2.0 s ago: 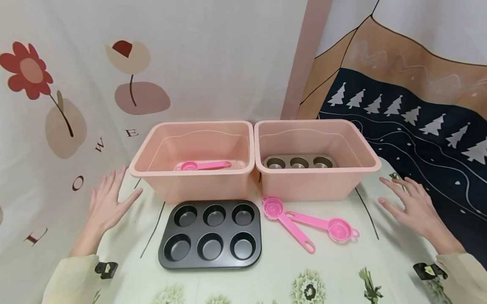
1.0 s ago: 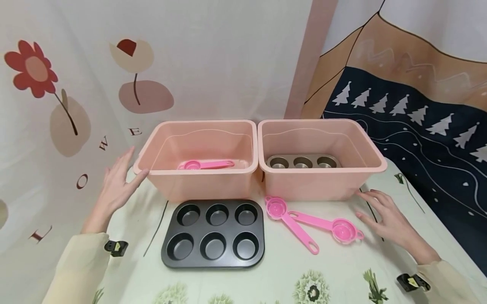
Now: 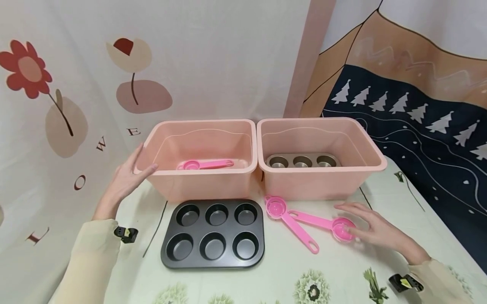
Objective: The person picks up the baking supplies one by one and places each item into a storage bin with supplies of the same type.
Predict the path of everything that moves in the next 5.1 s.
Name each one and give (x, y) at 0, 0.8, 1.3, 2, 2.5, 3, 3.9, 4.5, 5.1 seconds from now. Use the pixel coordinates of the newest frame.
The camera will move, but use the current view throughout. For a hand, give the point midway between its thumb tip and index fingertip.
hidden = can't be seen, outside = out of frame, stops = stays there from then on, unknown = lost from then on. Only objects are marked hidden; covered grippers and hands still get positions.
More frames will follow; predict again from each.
pink egg separator: (330, 225) (329, 223) (328, 217) (327, 208) (319, 205) (311, 201) (299, 198) (289, 197) (278, 195)
right hand: (334, 219) (326, 228) (330, 220) (329, 212) (323, 209) (315, 204) (303, 200) (294, 199) (283, 197)

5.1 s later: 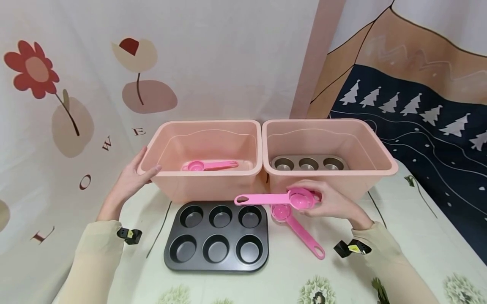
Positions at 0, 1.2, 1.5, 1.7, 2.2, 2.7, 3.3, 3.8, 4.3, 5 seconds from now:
pink egg separator: (283, 198) (275, 181) (272, 176) (269, 174) (261, 170) (249, 172) (237, 170) (229, 163) (223, 148) (216, 133)
right hand: (288, 201) (279, 184) (276, 178) (273, 175) (264, 172) (252, 173) (240, 171) (232, 164) (226, 149) (217, 133)

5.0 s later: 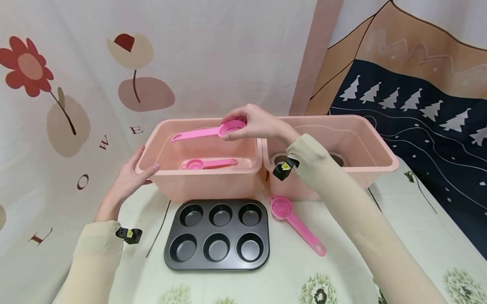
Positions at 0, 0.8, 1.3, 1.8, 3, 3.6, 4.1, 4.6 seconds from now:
pink egg separator: (215, 131) (206, 120) (204, 123) (202, 125) (206, 123) (201, 133) (204, 143) (209, 148)
right hand: (216, 131) (206, 120) (202, 123) (200, 125) (202, 122) (199, 133) (202, 140) (203, 143)

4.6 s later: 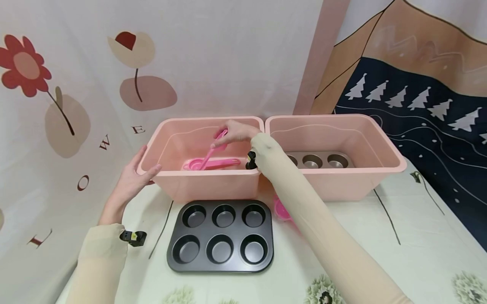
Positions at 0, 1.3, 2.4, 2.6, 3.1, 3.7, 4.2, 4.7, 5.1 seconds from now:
pink egg separator: (212, 148) (219, 163) hidden hidden hidden hidden hidden hidden hidden
right hand: (206, 143) (209, 147) (202, 136) (202, 133) (204, 138) (207, 144) (213, 149) (223, 152) (229, 154)

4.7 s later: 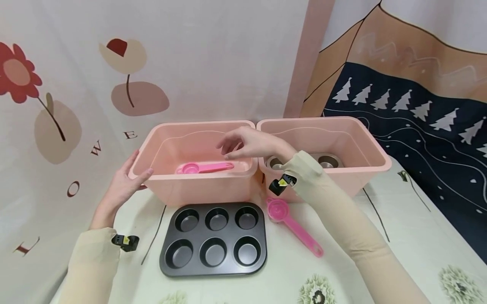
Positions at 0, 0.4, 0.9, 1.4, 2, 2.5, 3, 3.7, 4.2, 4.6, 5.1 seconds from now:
right hand: (214, 154) (220, 156) (228, 160) (237, 163) (245, 170) (252, 178) (257, 189) (262, 201) (269, 204) (276, 210) (283, 215)

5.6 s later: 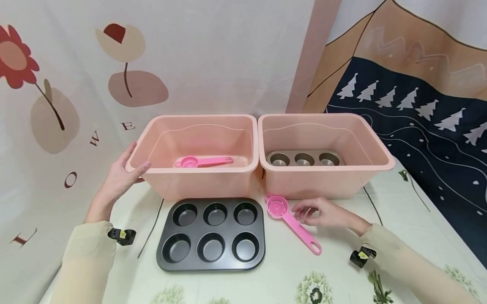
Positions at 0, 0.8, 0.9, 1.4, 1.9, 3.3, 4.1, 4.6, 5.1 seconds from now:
pink egg separator: (292, 221) (292, 221) (292, 221) (290, 220) (293, 215) (294, 206) (288, 205) (283, 204) (278, 204)
right hand: (289, 218) (290, 230) (290, 230) (291, 229) (296, 220) (300, 211) (295, 209) (290, 208) (286, 209)

